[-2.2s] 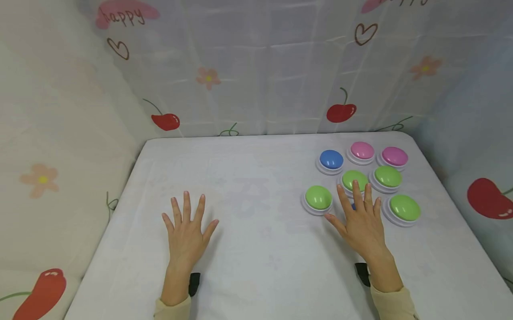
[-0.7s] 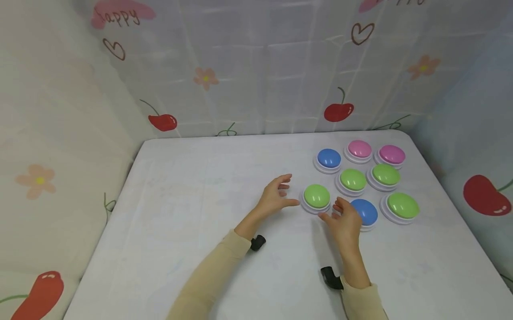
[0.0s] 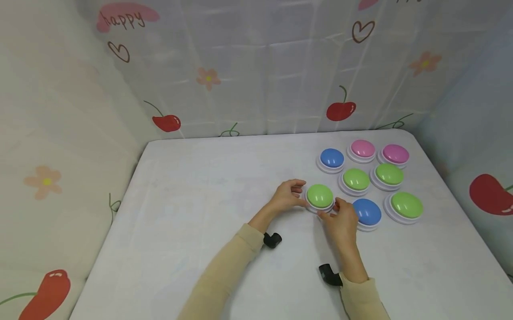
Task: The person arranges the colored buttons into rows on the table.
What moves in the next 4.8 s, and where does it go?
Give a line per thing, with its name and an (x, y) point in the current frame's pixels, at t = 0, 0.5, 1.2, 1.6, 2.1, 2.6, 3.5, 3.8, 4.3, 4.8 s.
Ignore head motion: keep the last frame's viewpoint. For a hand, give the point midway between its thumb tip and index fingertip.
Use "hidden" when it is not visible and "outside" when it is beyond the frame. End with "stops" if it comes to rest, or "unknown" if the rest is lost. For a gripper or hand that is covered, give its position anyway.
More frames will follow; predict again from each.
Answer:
green button with white base: (320, 197) (319, 197) (318, 195) (303, 182) (264, 165) (229, 157) (214, 164) (215, 166) (214, 170) (214, 171)
left hand: (309, 194) (311, 197) (311, 196) (296, 183) (259, 167) (225, 163) (210, 169) (210, 172) stops
right hand: (330, 206) (329, 206) (327, 203) (314, 189) (275, 168) (241, 160) (226, 165) (227, 168) (226, 171) (226, 171)

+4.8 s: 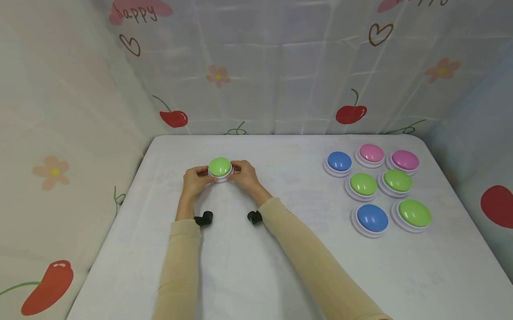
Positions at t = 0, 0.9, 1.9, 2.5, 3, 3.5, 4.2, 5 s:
left hand: (215, 174) (214, 174) (300, 198) (342, 207) (357, 209) (361, 213) (360, 217) (360, 220)
right hand: (231, 170) (236, 170) (311, 199) (387, 208) (397, 219) (389, 223) (384, 226) (382, 227)

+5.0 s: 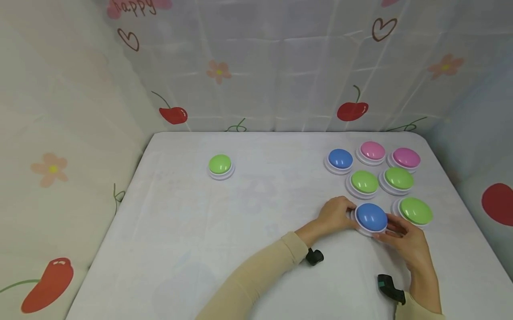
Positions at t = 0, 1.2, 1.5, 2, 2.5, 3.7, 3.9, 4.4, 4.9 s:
blue button with white base: (370, 219) (339, 185) (319, 174) (291, 161) (270, 154) (251, 164) stops
left hand: (360, 218) (329, 187) (310, 177) (283, 164) (263, 159) (246, 169) stops
right hand: (382, 225) (350, 188) (331, 176) (302, 163) (281, 156) (261, 164) stops

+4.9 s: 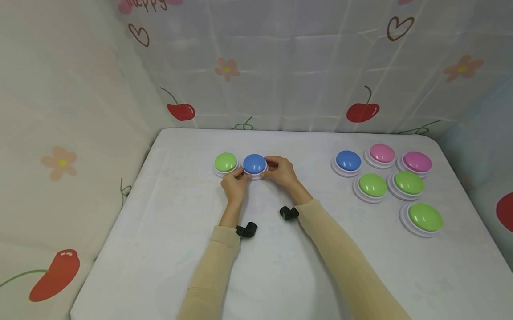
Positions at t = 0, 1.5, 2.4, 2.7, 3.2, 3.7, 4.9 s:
green button with white base: (372, 187) (372, 187) (372, 187) (372, 187) (372, 187) (372, 186) (364, 181)
left hand: (250, 171) (272, 171) (327, 178) (340, 179) (350, 186) (358, 191) (354, 182)
right hand: (265, 166) (300, 176) (392, 180) (392, 186) (385, 191) (383, 192) (375, 186)

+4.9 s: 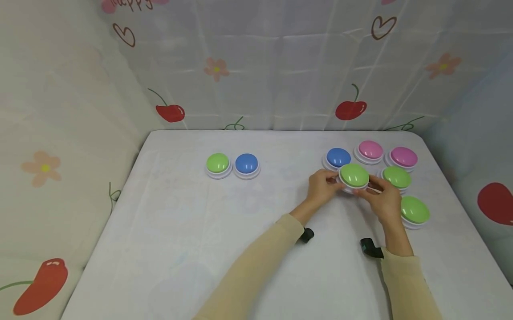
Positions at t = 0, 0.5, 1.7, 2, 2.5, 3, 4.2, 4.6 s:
green button with white base: (354, 177) (346, 166) (290, 151) (282, 152) (280, 159) (279, 163) stops
left hand: (344, 179) (335, 169) (283, 156) (276, 157) (274, 164) (274, 168) (274, 171) (275, 173)
right hand: (364, 182) (356, 171) (301, 154) (294, 155) (290, 161) (290, 164) stops

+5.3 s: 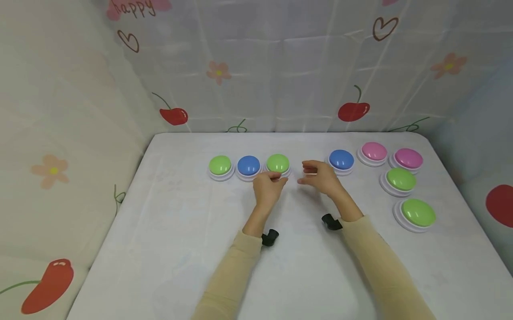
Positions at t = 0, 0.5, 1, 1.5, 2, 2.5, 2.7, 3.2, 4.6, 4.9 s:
blue button with white base: (341, 161) (341, 161) (341, 161) (340, 161) (340, 161) (341, 163) (340, 163) (334, 158) (310, 163) (309, 164)
left hand: (286, 176) (316, 166) (332, 165) (335, 168) (334, 167) (333, 168) (332, 167) (326, 162) (303, 168) (303, 169)
right hand: (304, 170) (353, 155) (359, 159) (354, 165) (352, 165) (352, 167) (351, 167) (346, 162) (322, 165) (321, 167)

